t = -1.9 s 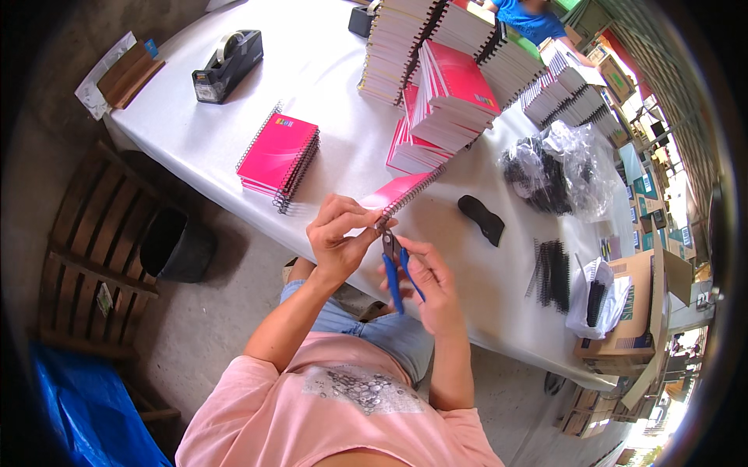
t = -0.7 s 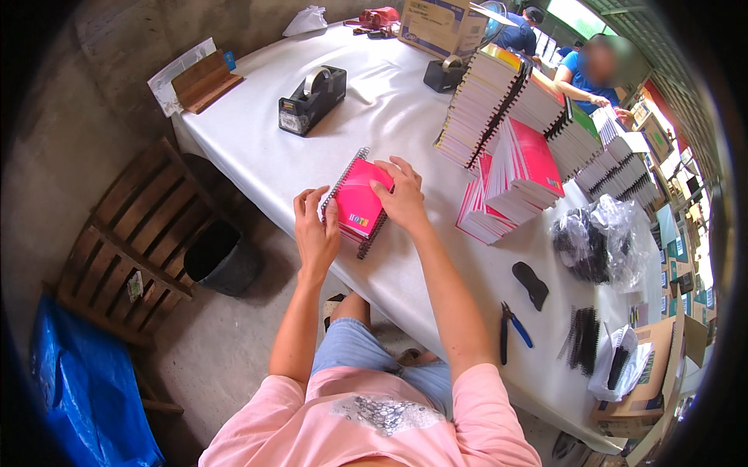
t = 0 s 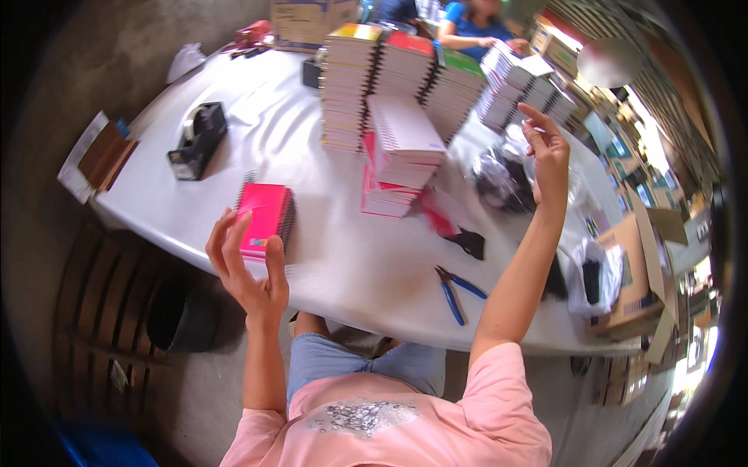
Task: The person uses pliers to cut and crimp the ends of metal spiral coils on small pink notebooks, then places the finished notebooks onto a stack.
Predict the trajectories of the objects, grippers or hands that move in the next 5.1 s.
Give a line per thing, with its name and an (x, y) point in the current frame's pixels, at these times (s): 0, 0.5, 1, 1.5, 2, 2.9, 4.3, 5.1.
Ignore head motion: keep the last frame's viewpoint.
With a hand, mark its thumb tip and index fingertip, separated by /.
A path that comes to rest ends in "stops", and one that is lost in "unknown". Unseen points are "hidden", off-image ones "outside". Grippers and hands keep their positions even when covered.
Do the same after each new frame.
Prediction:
pink spiral notebook: (437, 215) (454, 217) (445, 213) (451, 211) (483, 221) (380, 274) (380, 275) (367, 279)
pink spiral notebook: hidden (417, 226) (424, 229) (417, 209) (419, 235) stops
black spiral coil: hidden hidden hidden hidden hidden hidden (525, 263) (498, 256)
left hand: (269, 237)/(246, 216) (411, 251)/(391, 225) (430, 255)/(421, 229) (454, 226)/(437, 213) (463, 223)/(475, 194) (364, 290)/(363, 251) (415, 283)/(374, 267) (400, 288)/(380, 277)
right hand: (522, 130)/(518, 112) (462, 206)/(478, 187) (451, 218)/(469, 195) (446, 216)/(462, 196) (476, 226)/(483, 190) (384, 298)/(410, 245) (506, 255)/(529, 230) (501, 268)/(491, 240)

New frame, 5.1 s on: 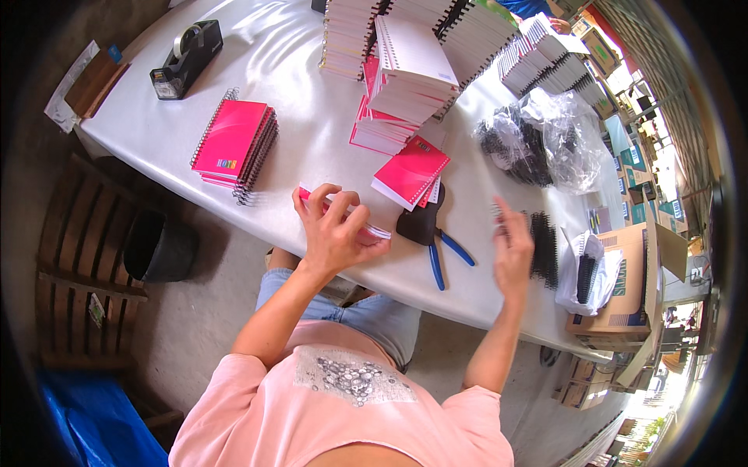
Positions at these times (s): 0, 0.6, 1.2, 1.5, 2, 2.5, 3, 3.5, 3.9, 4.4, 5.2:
pink spiral notebook: (347, 218) (348, 216) (361, 236) (338, 236) (356, 236) (357, 236) (345, 215) (361, 230) (337, 235) (336, 238) (378, 246)
black rubber pad: (421, 218) (421, 218) (421, 218) (420, 223) (488, 203) (422, 263) (396, 246) (369, 216) (387, 269) (356, 256) (495, 221)
black spiral coil: (498, 222) (413, 242) (415, 276) (404, 287) (411, 273) (420, 283) (403, 285) (399, 252) (344, 253) (401, 283) (393, 244)
left hand: (383, 234)/(361, 218) (382, 235)/(359, 216) (363, 241)/(362, 238) (343, 245)/(344, 245) (384, 258)/(358, 229) (386, 252)/(356, 228) (372, 240)/(346, 208) (368, 239)/(327, 195) (360, 252)/(303, 233) (365, 265)/(319, 234) (361, 236)/(345, 216)
right hand: (499, 235)/(493, 202) (400, 239)/(396, 227) (412, 257)/(402, 225) (445, 239)/(422, 218) (477, 221)/(481, 199) (424, 251)/(424, 243) (405, 240)/(392, 230) (382, 233)/(373, 223) (393, 275)/(387, 264) (382, 270)/(363, 258) (500, 240)/(498, 222)

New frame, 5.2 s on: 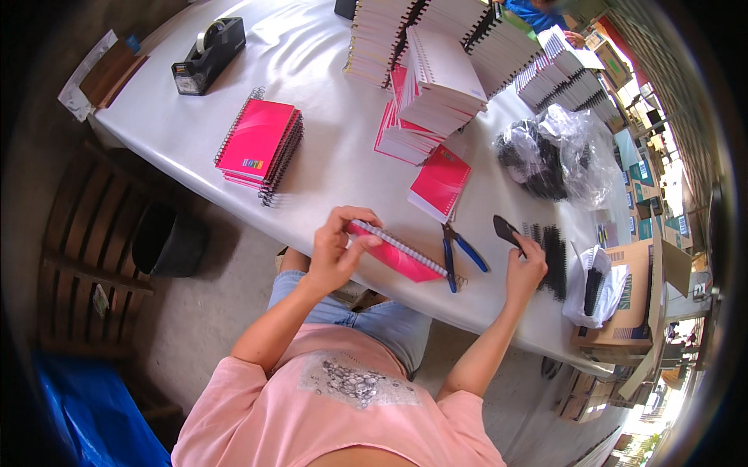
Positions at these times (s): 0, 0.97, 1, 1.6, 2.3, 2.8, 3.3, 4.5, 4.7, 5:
blue-handled pliers: (456, 246) (401, 259) (400, 259) (422, 274) (411, 269) (396, 263) (370, 248) (471, 269) stops
pink spiral notebook: (397, 253) (375, 211) (375, 210) (371, 217) (372, 208) (356, 205) (359, 192) (275, 130) (257, 142) (257, 140)
black spiral coil: (411, 252) (384, 202) (384, 201) (393, 219) (381, 207) (370, 199) (371, 190) (305, 149) (285, 151) (282, 154)
left hand: (381, 243)/(366, 223) (364, 220)/(354, 197) (363, 219)/(352, 196) (370, 244)/(376, 227) (361, 226)/(346, 216) (342, 212)/(328, 208) (345, 226)/(336, 217) (207, 134)/(206, 121) (234, 155)/(229, 139) (264, 175)/(252, 150)
right hand: (511, 251)/(510, 233) (394, 275)/(405, 243) (392, 275)/(404, 241) (410, 285)/(425, 254) (390, 282)/(413, 246) (380, 279)/(398, 241) (361, 265)/(366, 232) (296, 116)/(320, 85) (286, 125)/(305, 95) (393, 170)/(402, 154)

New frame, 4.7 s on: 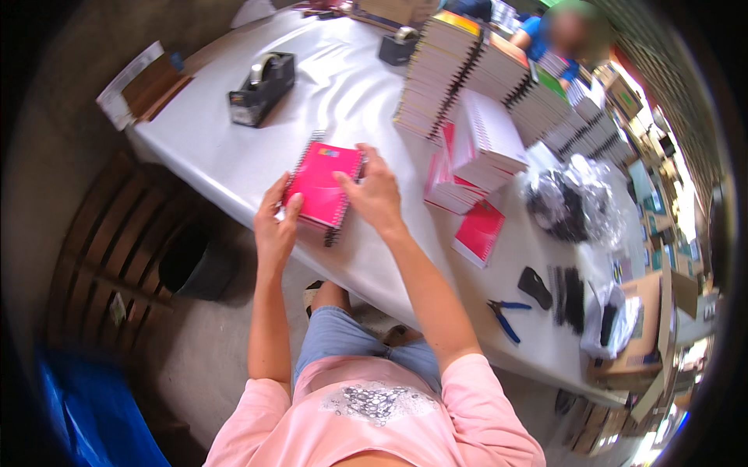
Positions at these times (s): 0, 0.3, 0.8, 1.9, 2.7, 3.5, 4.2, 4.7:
pink spiral notebook: (478, 233) (478, 233) (475, 241) (439, 294) (437, 263) (435, 273) stops
loose pink notebook cover: hidden (489, 217) (495, 228) (479, 232) stops
left hand: (299, 193)/(291, 176) (337, 218)/(328, 193) (478, 285)/(471, 240) (409, 292)/(424, 270) (461, 291)/(458, 266) (463, 291)/(455, 267) (465, 291)/(455, 266) (467, 297)/(452, 271)
right hand: (348, 170)/(368, 143) (445, 220)/(453, 206) (495, 234)/(512, 224) (469, 311)/(472, 280) (529, 283)/(540, 263) (486, 292)/(486, 279) (484, 292)/(479, 284) (486, 294)/(484, 277)

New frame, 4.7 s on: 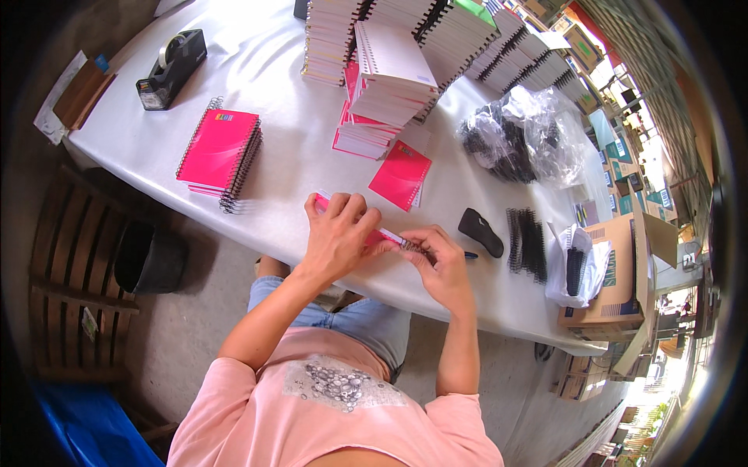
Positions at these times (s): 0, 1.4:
pink spiral notebook: (359, 223) (368, 243)
black rubber pad: (480, 232) (417, 253)
black spiral coil: (418, 250) (415, 274)
left hand: (393, 249)/(371, 221) (381, 255)/(351, 222)
right hand: (411, 243)/(407, 224) (410, 244)/(394, 235)

